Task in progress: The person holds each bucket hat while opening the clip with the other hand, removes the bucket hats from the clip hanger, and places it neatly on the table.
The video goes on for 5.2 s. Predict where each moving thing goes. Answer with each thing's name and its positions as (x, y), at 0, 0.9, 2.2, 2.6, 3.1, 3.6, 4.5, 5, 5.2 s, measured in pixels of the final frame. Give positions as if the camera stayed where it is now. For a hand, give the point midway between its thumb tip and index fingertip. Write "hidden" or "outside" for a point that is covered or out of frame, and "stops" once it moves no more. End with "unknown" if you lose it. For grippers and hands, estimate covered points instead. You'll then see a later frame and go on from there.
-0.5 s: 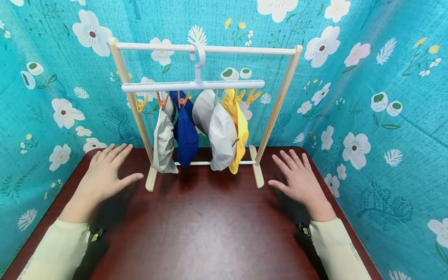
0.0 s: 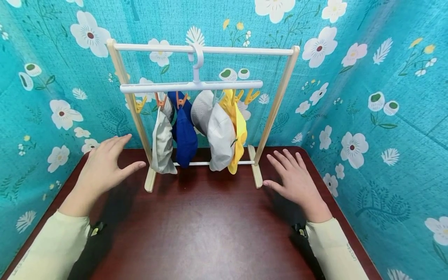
left hand: (140, 150) (147, 132) (159, 106) (162, 104) (164, 101) (163, 99) stops
right hand: (270, 170) (259, 171) (235, 168) (226, 170) (213, 172) (198, 176) (179, 180) (172, 178) (169, 177)

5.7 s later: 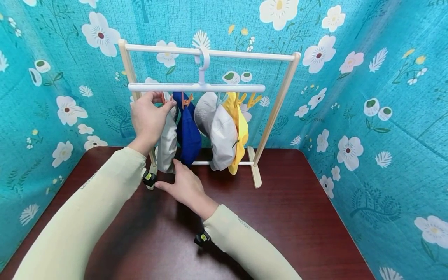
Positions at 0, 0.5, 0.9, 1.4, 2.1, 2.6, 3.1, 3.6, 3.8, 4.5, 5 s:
pale gray-green bucket hat: (167, 140) (169, 140) (170, 140) (171, 141) (174, 141) (175, 140) (176, 141) (177, 142) (177, 143) stops
right hand: (169, 170) (170, 165) (174, 163) (176, 167) (183, 172) (186, 171) (188, 172) (189, 174) (189, 175) (188, 178) (189, 179)

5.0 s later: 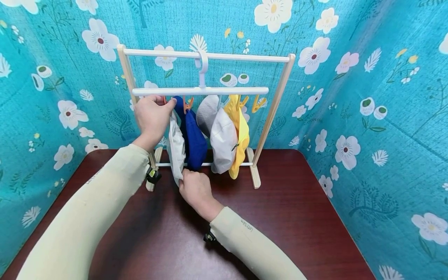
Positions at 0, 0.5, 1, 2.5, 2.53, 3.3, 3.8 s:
pale gray-green bucket hat: (176, 147) (178, 148) (179, 148) (181, 152) stops
right hand: (188, 180) (191, 180) (193, 181) (195, 185) stops

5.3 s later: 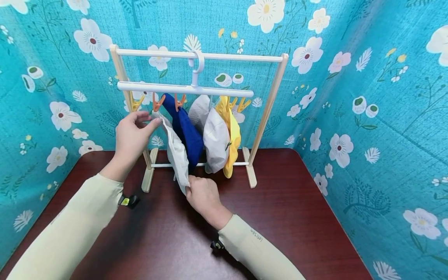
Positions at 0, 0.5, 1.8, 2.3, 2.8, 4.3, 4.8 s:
pale gray-green bucket hat: (176, 152) (176, 152) (177, 162) (176, 166) (169, 174) (174, 184) (167, 188)
left hand: (158, 115) (149, 132) (138, 161) (136, 162) (130, 162) stops
right hand: (194, 187) (194, 187) (197, 194) (195, 203) (188, 210) (191, 215) (183, 219)

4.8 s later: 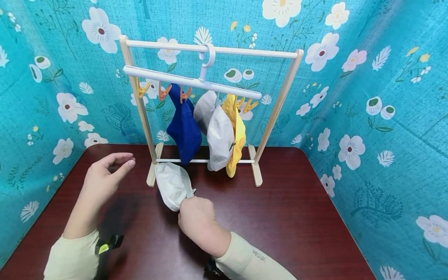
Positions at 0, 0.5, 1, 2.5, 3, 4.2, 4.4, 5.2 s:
pale gray-green bucket hat: (174, 185) (170, 189) (171, 192) (168, 198) (168, 200) (167, 205) stops
right hand: (189, 216) (184, 221) (183, 224) (169, 235) (171, 240) (179, 238) (182, 235) (190, 220)

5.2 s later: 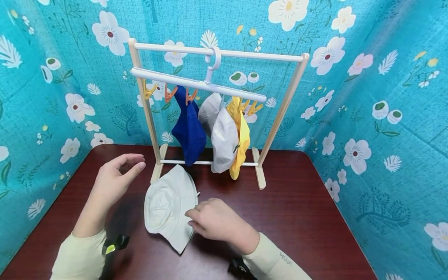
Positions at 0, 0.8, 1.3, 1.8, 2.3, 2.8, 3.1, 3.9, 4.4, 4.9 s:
left hand: (146, 160) (152, 159) (163, 151) (177, 130) (187, 117) (190, 107) (192, 101) (197, 93) stops
right hand: (194, 221) (201, 209) (205, 207) (206, 206) (206, 204) (206, 201) (207, 200) (209, 198) stops

